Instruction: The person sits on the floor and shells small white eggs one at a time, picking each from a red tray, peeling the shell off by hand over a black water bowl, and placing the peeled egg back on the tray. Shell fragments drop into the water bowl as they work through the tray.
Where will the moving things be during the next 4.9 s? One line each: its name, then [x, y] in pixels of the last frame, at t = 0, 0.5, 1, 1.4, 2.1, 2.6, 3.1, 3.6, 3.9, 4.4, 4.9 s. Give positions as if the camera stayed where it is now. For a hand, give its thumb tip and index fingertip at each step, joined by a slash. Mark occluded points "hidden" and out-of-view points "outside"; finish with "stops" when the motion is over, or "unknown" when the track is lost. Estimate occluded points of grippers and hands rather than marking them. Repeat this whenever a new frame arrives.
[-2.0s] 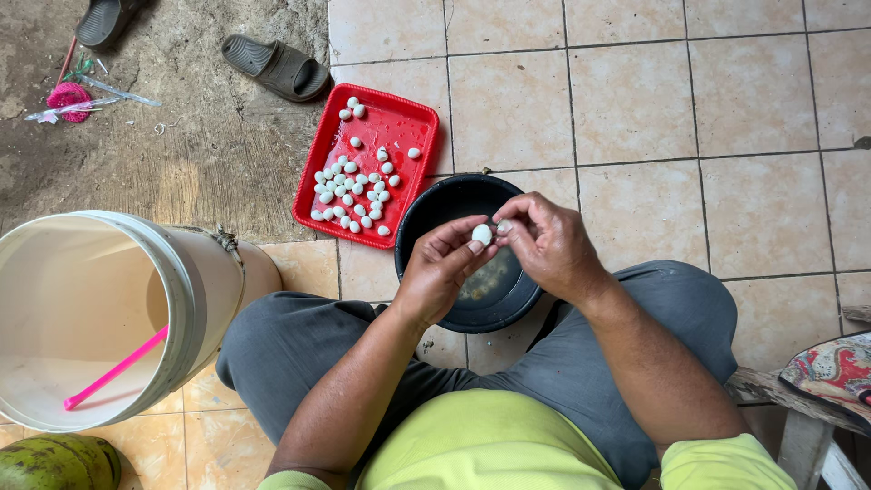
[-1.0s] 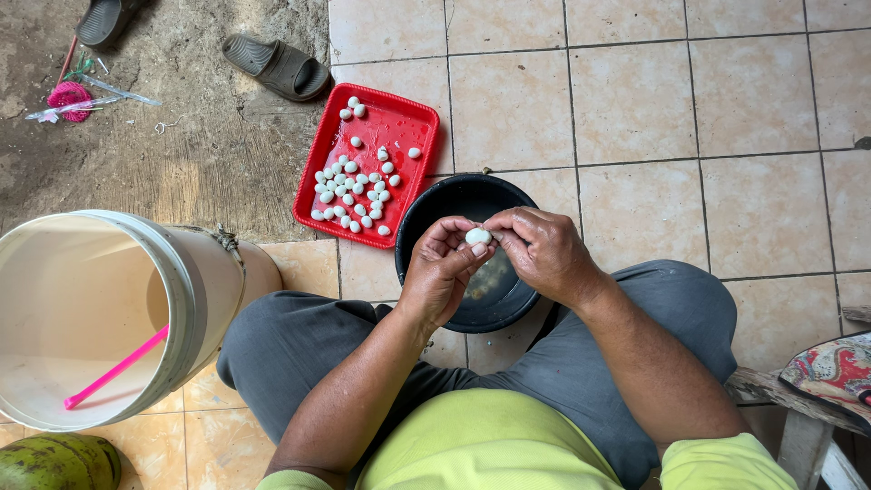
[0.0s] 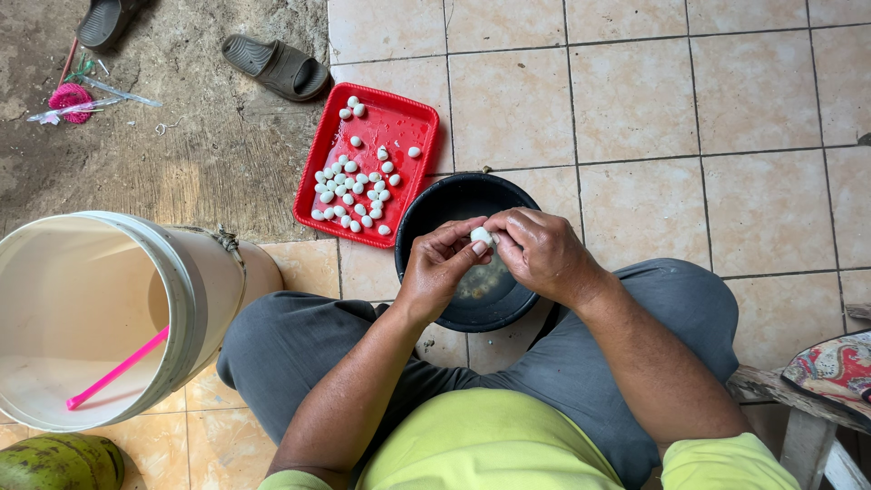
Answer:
left hand: [482, 246]/[488, 222] [473, 234]/[481, 215] [480, 229]/[480, 209] [481, 229]/[475, 216] [466, 233]/[471, 211] [477, 243]/[477, 223] [480, 243]/[479, 226] [469, 239]/[473, 216] [478, 246]/[474, 225] [474, 245]/[475, 227] [486, 253]/[482, 232]
right hand: [495, 235]/[491, 227] [500, 223]/[503, 213] [492, 246]/[490, 221] [493, 238]/[487, 224] [508, 221]/[504, 210] [487, 243]/[482, 231] [485, 240]/[487, 230] [500, 235]/[494, 228] [489, 243]/[485, 233] [493, 232]/[494, 225] [489, 241]/[485, 234]

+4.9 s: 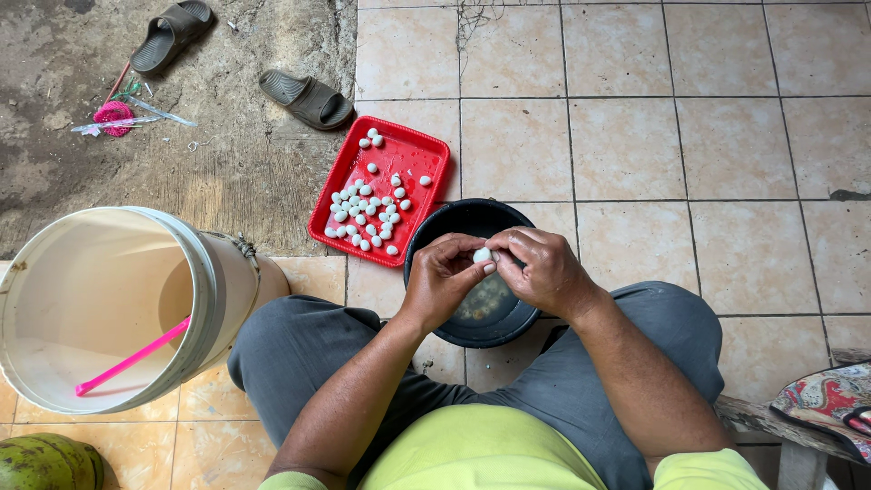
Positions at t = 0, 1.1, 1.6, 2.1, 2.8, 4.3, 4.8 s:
small white quail egg: [482, 256] [479, 245] [482, 247] [479, 243] [455, 240] [397, 199] [437, 208]
left hand: [491, 266]/[488, 246] [476, 251]/[486, 227] [483, 255]/[482, 239] [475, 249]/[481, 231] [458, 239]/[464, 226] [400, 201]/[405, 183] [440, 208]/[445, 191]
right hand: [495, 252]/[492, 245] [513, 235]/[507, 228] [496, 249]/[492, 240] [509, 238]/[501, 230] [469, 287]/[473, 292] outside outside

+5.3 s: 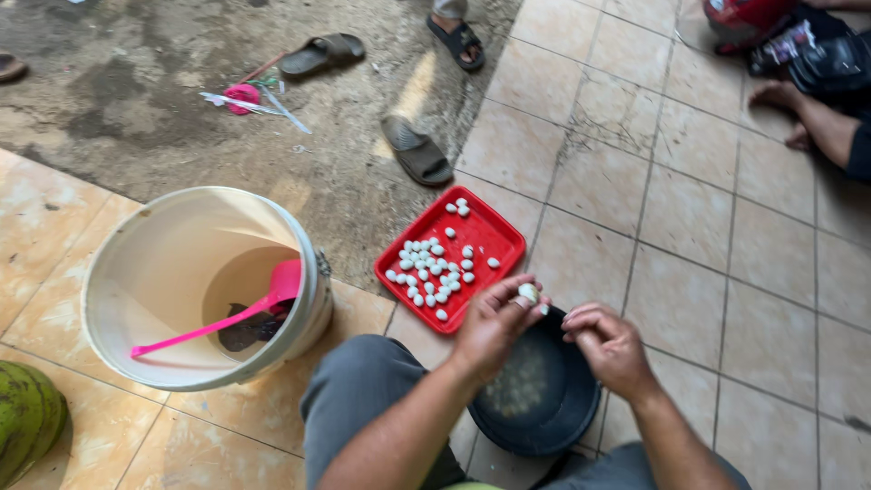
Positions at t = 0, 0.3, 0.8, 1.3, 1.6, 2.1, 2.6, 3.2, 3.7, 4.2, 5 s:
small white quail egg: [528, 293] [552, 334] [567, 364] [562, 361] [560, 353] [561, 362] [545, 343] [557, 358] [547, 336] hidden hidden
left hand: [527, 296]/[533, 279] [549, 338]/[556, 318] [556, 369]/[556, 349] [557, 364]/[560, 348] [558, 363]/[566, 343] [559, 375]/[565, 354] [539, 343]/[554, 328] [548, 361]/[559, 340] [543, 334]/[552, 321] [472, 277]/[467, 264] [518, 357]/[519, 345]
right hand: [571, 323]/[566, 320] [592, 365]/[598, 354] [590, 378]/[589, 365] [582, 367]/[585, 361] [597, 365]/[586, 356] [578, 364]/[584, 354] [579, 347]/[576, 342] [577, 362]/[577, 355] [582, 371]/[587, 353] [532, 379]/[529, 361] [518, 381]/[509, 368]

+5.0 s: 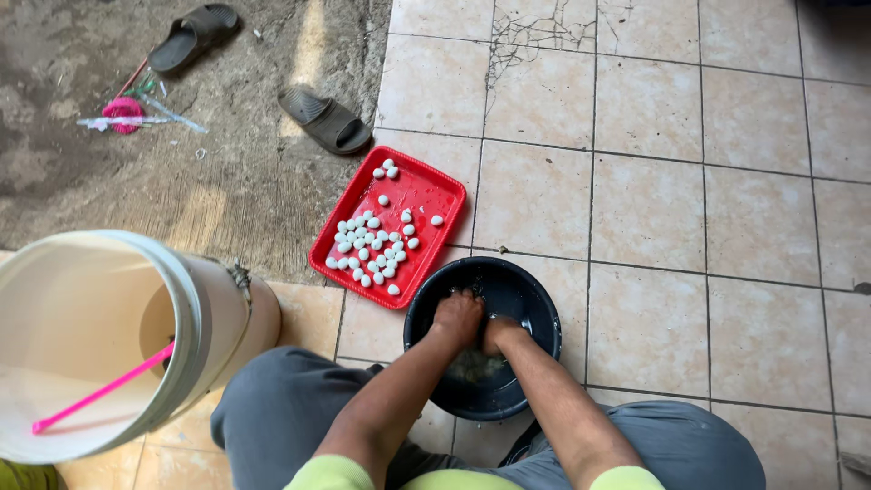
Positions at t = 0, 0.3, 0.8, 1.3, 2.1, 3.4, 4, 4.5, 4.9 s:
small speckled quail egg: hidden hidden hidden hidden hidden hidden [509, 306] [507, 333] [499, 331]
left hand: [476, 316]/[477, 302] [473, 337]/[475, 328] [488, 367]/[492, 346] [510, 363]/[512, 342] [508, 364]/[509, 343] [500, 345]/[498, 327] [478, 316]/[481, 294] [497, 341]/[501, 331] [499, 344]/[501, 325]
right hand: [483, 339]/[475, 326] [480, 349]/[482, 347] [466, 346]/[469, 312] [433, 371]/[428, 337] [432, 374]/[427, 341] [429, 363]/[425, 340] [512, 318]/[507, 300] [509, 343]/[503, 324] [513, 327]/[499, 326]

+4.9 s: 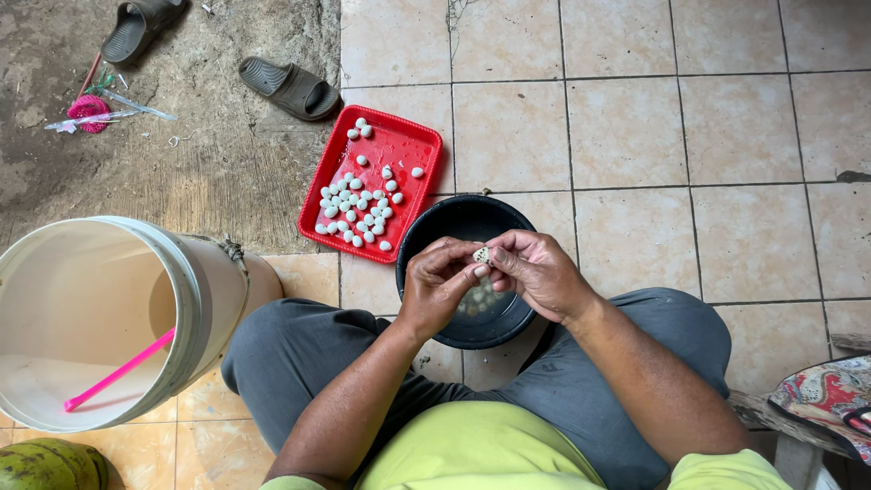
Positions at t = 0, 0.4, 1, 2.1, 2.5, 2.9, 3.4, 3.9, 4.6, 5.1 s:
left hand: [483, 266]/[483, 248] [470, 254]/[480, 241] [479, 264]/[476, 237] [482, 265]/[480, 247] [470, 259]/[484, 244] [478, 262]/[491, 246] [481, 267]/[490, 246] [482, 268]/[489, 245] [473, 259]/[483, 243] [482, 265]/[477, 247]
right hand: [495, 249]/[483, 251] [487, 254]/[480, 245] [486, 255]/[486, 244] [491, 258]/[493, 246] [504, 249]/[503, 242] [497, 263]/[486, 251] [503, 254]/[500, 246] [499, 260]/[492, 250] [507, 251]/[500, 243] [491, 255]/[486, 248]

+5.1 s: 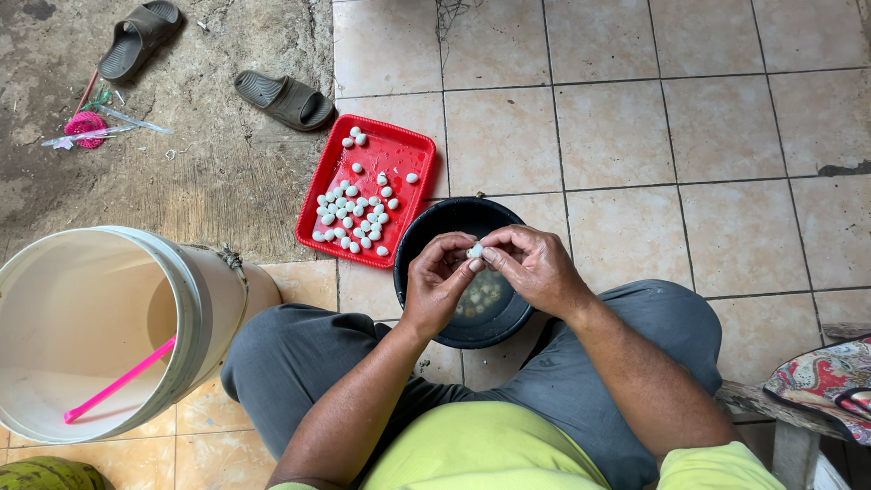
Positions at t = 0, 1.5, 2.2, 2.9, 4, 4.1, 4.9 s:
small speckled quail egg: [476, 250] [471, 246] [477, 255] [494, 251] [471, 252] [473, 254] [477, 259]
left hand: [478, 263]/[473, 245] [463, 252]/[469, 232] [483, 269]/[477, 239] [471, 258]/[477, 235] [477, 257]/[479, 233] [479, 261]/[477, 234] [484, 270]/[477, 250]
right hand: [487, 252]/[481, 245] [484, 259]/[487, 248] [487, 251]/[484, 242] [499, 235]/[496, 230] [498, 239]/[487, 235] [491, 252]/[481, 243] [485, 253]/[481, 239]

